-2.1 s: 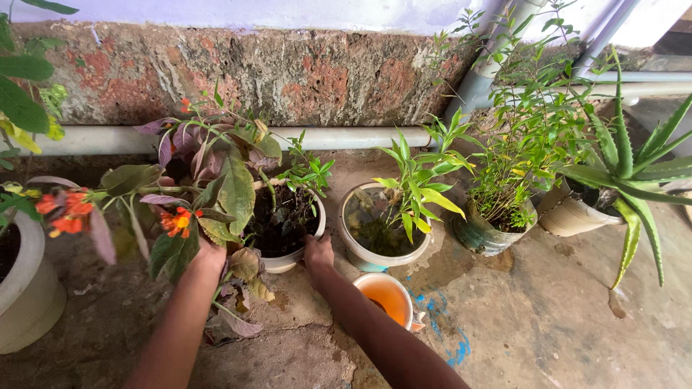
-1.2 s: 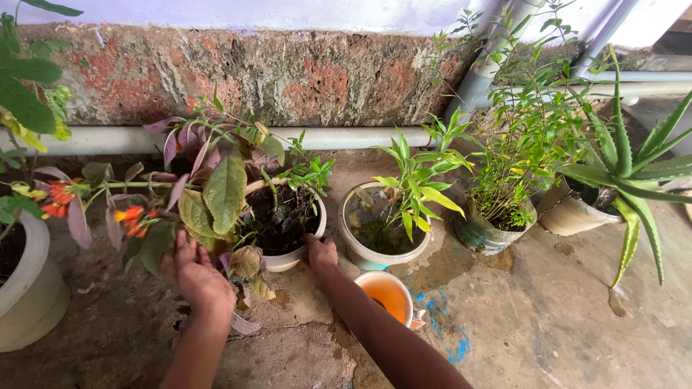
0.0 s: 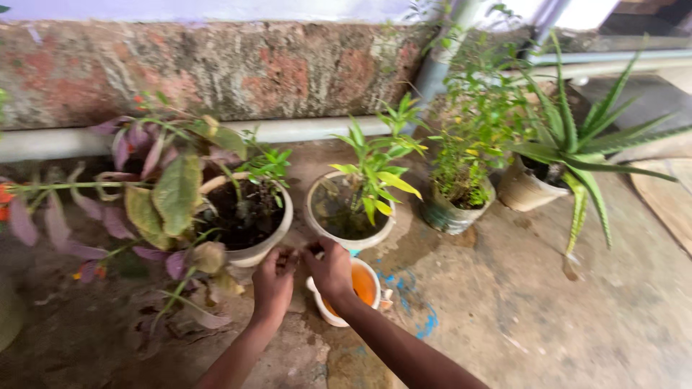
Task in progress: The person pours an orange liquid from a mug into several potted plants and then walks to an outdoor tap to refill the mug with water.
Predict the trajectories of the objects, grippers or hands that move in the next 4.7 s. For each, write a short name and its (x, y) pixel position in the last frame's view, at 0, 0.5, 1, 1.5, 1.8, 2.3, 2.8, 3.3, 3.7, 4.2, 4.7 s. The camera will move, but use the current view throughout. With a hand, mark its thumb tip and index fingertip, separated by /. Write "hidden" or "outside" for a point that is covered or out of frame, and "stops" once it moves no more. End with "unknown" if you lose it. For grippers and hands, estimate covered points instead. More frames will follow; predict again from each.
peach plastic mug: (348, 292) (344, 290) (344, 291) (322, 273) (311, 239) outside hidden hidden hidden hidden hidden
left hand: (295, 254)/(294, 251) (325, 275)/(309, 263) (320, 278)/(316, 276) (297, 258)/(293, 252) (284, 226)/(276, 220) (296, 16)/(270, 32) outside unknown
right hand: (304, 250)/(310, 248) (358, 294)/(373, 266) (368, 289)/(371, 279) (350, 270)/(355, 266) (342, 247)/(351, 243) (416, 51)/(428, 67) unknown

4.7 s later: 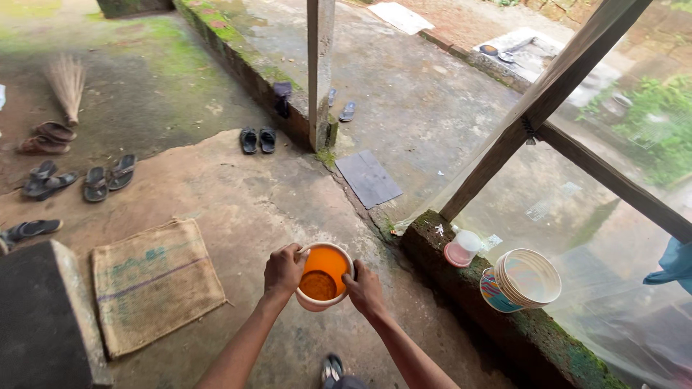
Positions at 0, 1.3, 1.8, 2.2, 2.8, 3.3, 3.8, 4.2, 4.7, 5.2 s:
peach plastic mug: (321, 277) (361, 109) (384, 80) (412, 68) (450, 47) (498, 19) outside outside outside (588, 3)
left hand: (308, 251)/(301, 252) (357, 92)/(353, 95) (383, 63)/(379, 68) (412, 53)/(407, 59) (452, 33)/(447, 40) (472, 40)/(469, 44) (507, 39)/(505, 41) (525, 33)/(522, 35) (553, 13)/(549, 18) outside/(580, 4)
right hand: (345, 274)/(353, 272) (375, 110)/(380, 112) (397, 81)/(404, 83) (424, 69)/(429, 72) (459, 52)/(462, 56) (505, 22)/(508, 25) outside outside (581, 0)/(583, 2) outside/(600, 2)

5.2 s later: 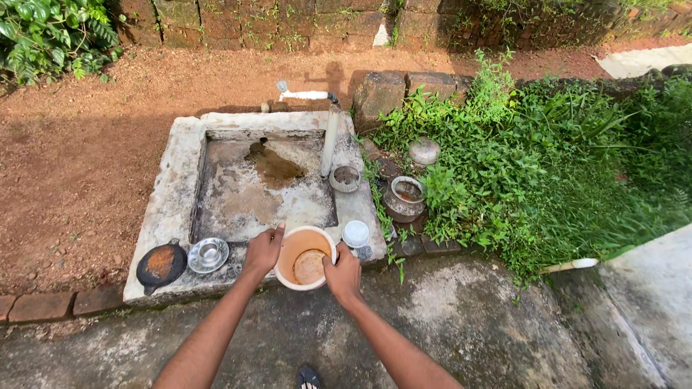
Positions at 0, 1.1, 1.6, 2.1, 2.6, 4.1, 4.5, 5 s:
peach plastic mug: (305, 258) (272, 106) (272, 121) (277, 143) (280, 141) (280, 125) stops
left hand: (281, 227)/(277, 239) (259, 91)/(256, 101) (261, 108)/(256, 115) (266, 135)/(261, 136) (267, 128)/(264, 125) (289, 84)/(283, 83) (291, 83)/(283, 83) (275, 111)/(271, 113)
right hand: (327, 258)/(335, 256) (285, 106)/(291, 107) (285, 118)/(289, 119) (286, 134)/(290, 138) (287, 136)/(291, 139) (286, 125)/(289, 128) stops

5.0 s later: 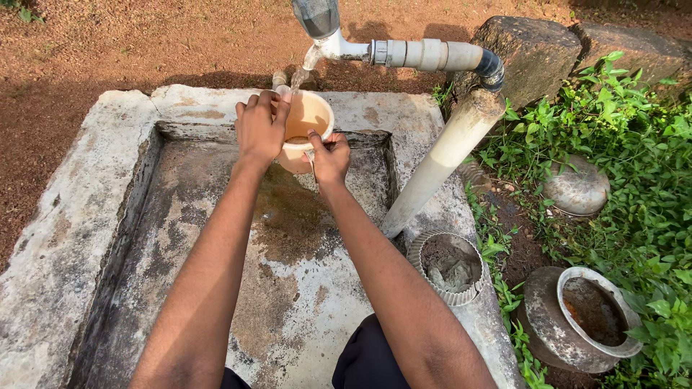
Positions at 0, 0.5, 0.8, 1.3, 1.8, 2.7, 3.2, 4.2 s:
peach plastic mug: (303, 130) (295, 133) (296, 137) (294, 133) (289, 128) (286, 115) stops
left hand: (287, 101)/(277, 102) (285, 137)/(261, 114) (285, 141)/(264, 122) (283, 138)/(271, 127) (278, 139)/(262, 119) (275, 128)/(255, 105) (278, 126)/(260, 105) (280, 124)/(259, 103)
right hand: (312, 129)/(320, 138) (310, 133)/(317, 138) (309, 134)/(317, 139) (310, 135)/(317, 141) (306, 133)/(315, 140) (303, 133)/(299, 145) (308, 125)/(300, 137) (311, 122)/(301, 136)

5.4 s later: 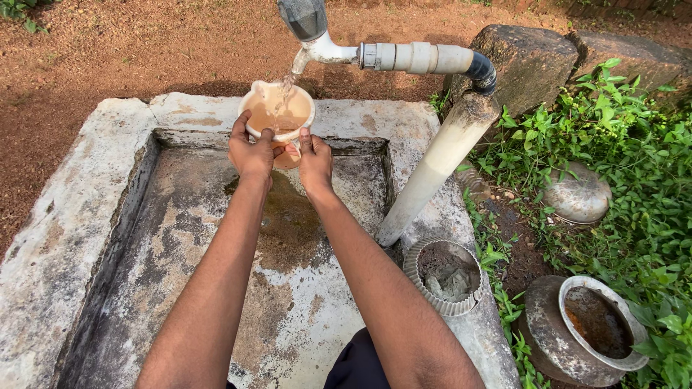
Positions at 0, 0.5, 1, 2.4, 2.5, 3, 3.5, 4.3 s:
left hand: (270, 130)/(250, 111) (268, 132)/(248, 114) (271, 131)/(250, 115) (300, 13)/(282, 4) (300, 15)/(281, 7) (300, 30)/(274, 14) (257, 115)/(230, 133) (267, 117)/(270, 133)
right hand: (304, 129)/(292, 143) (304, 130)/(291, 144) (305, 125)/(295, 139) (308, 120)/(297, 137) (309, 119)/(297, 135) (314, 117)/(303, 139) (322, 118)/(309, 134) (319, 121)/(308, 139)

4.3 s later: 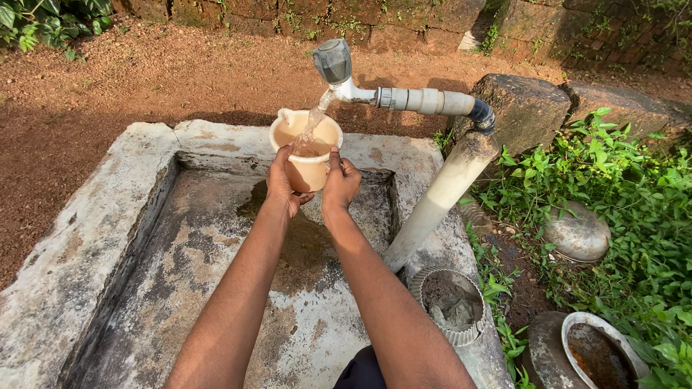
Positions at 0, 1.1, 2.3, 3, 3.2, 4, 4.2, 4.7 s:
left hand: (290, 145)/(289, 160) (292, 156)/(280, 164) stops
right hand: (336, 151)/(325, 166) (320, 154)/(325, 174) stops

